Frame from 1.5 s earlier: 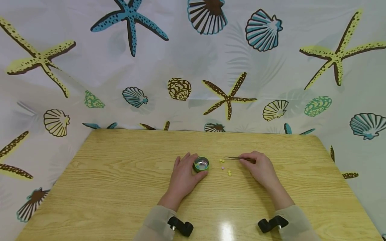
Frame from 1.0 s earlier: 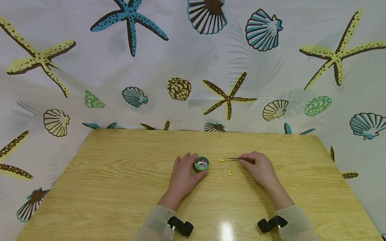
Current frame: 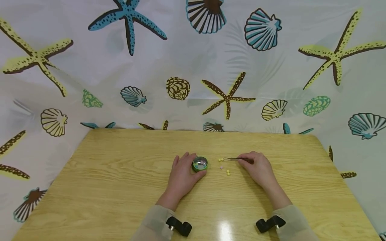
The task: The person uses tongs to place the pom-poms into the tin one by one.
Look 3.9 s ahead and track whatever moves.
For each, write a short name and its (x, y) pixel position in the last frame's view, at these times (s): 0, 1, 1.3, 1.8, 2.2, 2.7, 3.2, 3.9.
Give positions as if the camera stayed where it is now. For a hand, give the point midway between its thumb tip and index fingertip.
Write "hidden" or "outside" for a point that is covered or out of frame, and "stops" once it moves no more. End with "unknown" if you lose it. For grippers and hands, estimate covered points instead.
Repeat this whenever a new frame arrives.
metal tweezers: (238, 159) (237, 155) (230, 155) (220, 158) (219, 159) (225, 157) (235, 156) (236, 158)
yellow pom-pom: (222, 159) (220, 153) (213, 154) (204, 159) hidden hidden hidden hidden
right hand: (224, 155) (222, 152) (217, 152) (209, 154) (207, 155) (211, 153) (221, 152) (221, 154)

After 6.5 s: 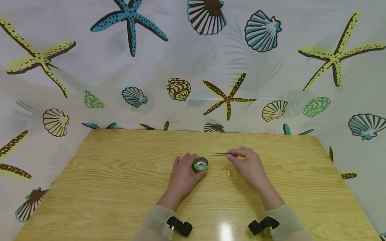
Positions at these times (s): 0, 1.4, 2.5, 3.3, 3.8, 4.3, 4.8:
metal tweezers: (227, 154) (220, 161) (239, 161) (239, 165) (239, 165) (238, 163) (233, 158)
pink pom-pom: (222, 167) (222, 167) (222, 167) (222, 167) (222, 167) (221, 164) (216, 158)
right hand: (213, 151) (208, 157) (223, 157) (224, 161) (224, 162) (224, 159) (219, 154)

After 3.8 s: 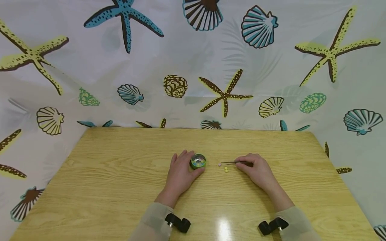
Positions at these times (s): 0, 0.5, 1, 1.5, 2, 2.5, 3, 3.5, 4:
metal tweezers: (236, 162) (235, 160) (231, 155) (226, 153) (220, 153) (217, 155) (217, 156) (223, 154) (233, 156)
pink pom-pom: (220, 164) (219, 161) (214, 156) (209, 153) (203, 154) (201, 157) hidden hidden hidden
right hand: (221, 159) (221, 156) (217, 151) (213, 150) (208, 150) (205, 152) (205, 152) (210, 151) (218, 152)

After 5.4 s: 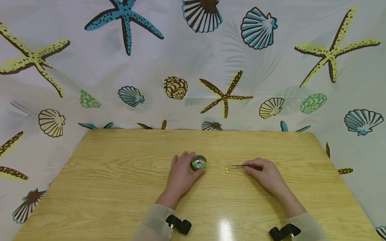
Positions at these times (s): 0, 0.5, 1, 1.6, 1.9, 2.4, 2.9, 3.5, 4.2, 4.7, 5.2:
metal tweezers: (244, 166) (244, 165) (245, 165) (245, 162) (243, 159) (235, 156) (225, 154) (218, 154) (217, 155) (219, 154) (227, 154)
yellow pom-pom: (226, 169) (226, 169) (228, 167) (228, 163) (226, 159) (218, 156) (208, 155) (201, 156) hidden hidden hidden
right hand: (228, 162) (228, 162) (229, 161) (230, 158) (228, 156) (221, 153) (212, 151) (205, 152) (204, 152) (206, 151) (214, 151)

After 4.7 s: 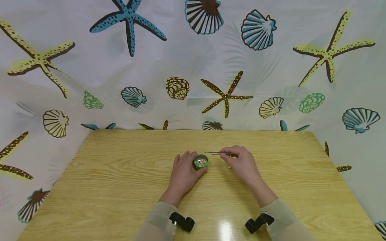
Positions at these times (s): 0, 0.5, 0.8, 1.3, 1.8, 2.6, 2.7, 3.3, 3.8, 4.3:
metal tweezers: (221, 153) (229, 153) (234, 154) (243, 157) (247, 161) (246, 164) (246, 164) (247, 164) (246, 163) (244, 159)
right hand: (208, 150) (215, 150) (219, 151) (227, 153) (232, 157) (231, 160) (231, 160) (231, 160) (231, 159) (229, 155)

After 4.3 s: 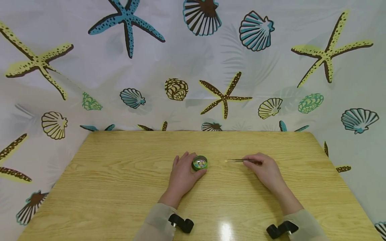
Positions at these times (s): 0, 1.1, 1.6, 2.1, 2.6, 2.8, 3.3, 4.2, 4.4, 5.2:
metal tweezers: (243, 160) (222, 155) (219, 157) (220, 157) (227, 156) (231, 155) (244, 156) (262, 157) (262, 157) (260, 159)
yellow pom-pom: (226, 161) (204, 157) (202, 159) hidden hidden hidden hidden hidden hidden hidden
right hand: (228, 156) (210, 152) (206, 154) (207, 153) (213, 152) (217, 152) (228, 152) (245, 153) stops

